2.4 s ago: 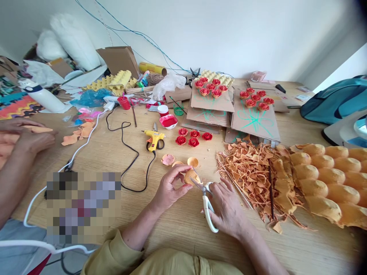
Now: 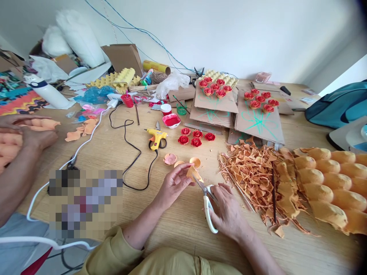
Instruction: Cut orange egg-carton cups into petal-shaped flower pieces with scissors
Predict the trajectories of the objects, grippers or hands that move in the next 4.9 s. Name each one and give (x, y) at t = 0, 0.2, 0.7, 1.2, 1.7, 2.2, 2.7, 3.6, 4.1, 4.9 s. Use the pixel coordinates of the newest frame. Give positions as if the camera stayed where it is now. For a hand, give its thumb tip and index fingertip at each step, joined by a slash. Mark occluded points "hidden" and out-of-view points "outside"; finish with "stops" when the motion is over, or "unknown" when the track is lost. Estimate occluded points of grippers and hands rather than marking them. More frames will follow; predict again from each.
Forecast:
left hand: (192, 178)/(194, 166) (194, 181)/(195, 168) (194, 181)/(196, 167) (193, 182)/(194, 166) (193, 182)/(195, 165) (190, 177)/(193, 165) (194, 180)/(196, 171) (196, 185)/(197, 169) (194, 184)/(194, 166) (194, 181)/(197, 168)
right hand: (205, 204)/(209, 202) (205, 205)/(210, 204) (204, 207)/(213, 209) (205, 205)/(214, 209) (205, 205)/(214, 211) (205, 204)/(213, 209) (205, 206)/(212, 208) (204, 207)/(209, 204) (206, 205)/(215, 211) (205, 207)/(213, 209)

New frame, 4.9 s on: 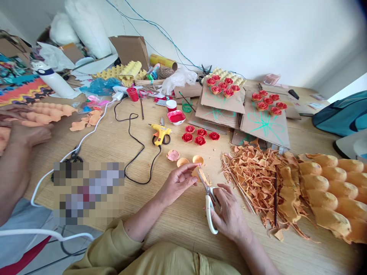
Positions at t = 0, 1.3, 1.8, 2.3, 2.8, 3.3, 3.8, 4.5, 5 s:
large orange egg-carton cup: (195, 173) (190, 167) (193, 170) (192, 168) stops
left hand: (198, 179)/(201, 166) (192, 175)/(194, 158) (196, 176)/(198, 164) (193, 175)/(195, 160) (194, 174)/(198, 163) (193, 173)/(196, 160) (194, 176)/(196, 161) (194, 176)/(193, 165) (193, 176)/(192, 162)

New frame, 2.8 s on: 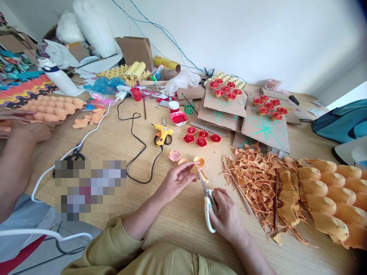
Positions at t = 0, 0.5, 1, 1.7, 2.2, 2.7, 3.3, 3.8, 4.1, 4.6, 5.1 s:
white-handled scissors: (207, 196) (207, 196) (208, 196) (208, 195) (208, 196) (225, 192) (222, 186) (208, 185) (236, 175) (248, 174) (236, 177)
large orange egg-carton cup: (194, 170) (193, 169) (194, 170) (193, 170) (193, 168) (196, 170) (188, 163) (184, 163) (187, 168) (202, 181) (176, 158)
thin curled orange carton strip: hidden hidden hidden hidden hidden (198, 189) (198, 189) (198, 189) (210, 170) (239, 173) (241, 190)
left hand: (196, 175)/(200, 164) (195, 174)/(198, 161) (196, 176)/(198, 162) (196, 177)/(195, 166) (195, 176)/(194, 163) (190, 169)/(198, 162) (183, 163)/(189, 155) (188, 170)/(184, 155) (191, 175)/(185, 162) (201, 190)/(203, 174) (180, 163)/(173, 152)
right hand: (207, 204)/(214, 211) (206, 205)/(215, 214) (207, 204)/(215, 213) (207, 202)/(215, 211) (207, 205)/(215, 214) (220, 198)/(220, 200) (218, 195)/(220, 196) (209, 191)/(212, 193) (231, 183)/(235, 185) (241, 182)/(245, 184) (232, 186)/(235, 188)

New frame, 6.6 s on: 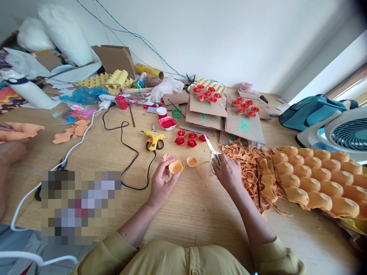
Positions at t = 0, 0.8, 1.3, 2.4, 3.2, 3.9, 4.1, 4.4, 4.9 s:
white-handled scissors: (213, 154) (226, 159) (217, 167) (211, 172) (214, 172) (208, 175) (214, 174) (223, 171) (224, 169)
large orange egg-carton cup: (175, 167) (181, 172) (192, 181) (195, 186) (192, 180) stops
thin curled orange carton strip: (201, 165) (216, 170) hidden hidden hidden hidden hidden hidden hidden
left hand: (178, 173)/(175, 162) (184, 179)/(181, 166) (193, 189)/(192, 175) (197, 191)/(199, 178) (192, 186)/(194, 172) (186, 183)/(193, 179) (179, 177)/(186, 176) (172, 170)/(178, 171) (171, 167)/(175, 168)
right hand: (215, 163)/(218, 162) (231, 170)/(231, 169) (215, 177)/(219, 179) (202, 184)/(205, 178) (210, 180)/(211, 180) (209, 183)/(211, 186) (214, 181)/(217, 183) (221, 179)/(225, 183) (223, 178)/(226, 180)

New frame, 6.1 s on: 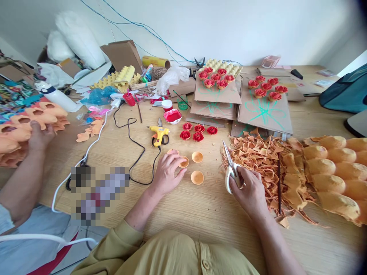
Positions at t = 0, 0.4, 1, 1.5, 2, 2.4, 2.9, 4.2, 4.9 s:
white-handled scissors: (231, 167) (230, 167) (229, 167) (227, 168) (227, 168) (225, 169) (227, 176) hidden (235, 176)
large orange egg-carton cup: (197, 177) (197, 177) (197, 177) (184, 170) (184, 171) (184, 171) (204, 178) (214, 181) (219, 176)
medium orange egg-carton cup: (184, 162) (185, 165) (197, 177) (183, 168) (184, 170) (184, 170) (204, 176) (214, 179) (219, 175)
left hand: (185, 169)/(187, 161) (186, 171)/(189, 159) (199, 186)/(203, 173) (183, 174)/(185, 163) (185, 177)/(187, 166) (186, 177)/(187, 166) (207, 186)/(206, 170) (212, 187)/(211, 170) (203, 164)/(204, 153)
right hand: (230, 177)/(233, 179) (229, 177)/(233, 179) (228, 177)/(234, 182) (226, 179)/(229, 178) (226, 179)/(230, 180) (225, 179)/(228, 181) (216, 187)/(216, 181) unknown

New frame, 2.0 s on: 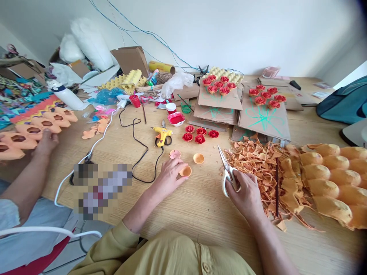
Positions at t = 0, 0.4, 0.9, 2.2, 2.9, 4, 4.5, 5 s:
white-handled scissors: (227, 170) (226, 170) (227, 177) hidden (235, 177) (231, 176) (238, 174) (232, 176)
large orange egg-carton cup: (186, 172) (186, 172) (206, 177) (215, 181) (220, 176) (217, 179) (223, 173) (218, 179)
medium orange egg-carton cup: (185, 170) (186, 170) (206, 176) (215, 180) (220, 175) (216, 178) (223, 172) (217, 178)
small orange egg-carton cup: (198, 158) (198, 158) (198, 158) (198, 158) (201, 159) (213, 178) (195, 165) (216, 179)
left hand: (186, 177)/(189, 167) (187, 177)/(189, 166) (208, 185)/(207, 170) (213, 186)/(213, 171) (205, 165)/(206, 155) (216, 187)/(220, 172) (199, 173)/(200, 161) (218, 188)/(223, 170)
right hand: (226, 180)/(229, 181) (225, 180)/(228, 183) (217, 186)/(217, 182) unknown

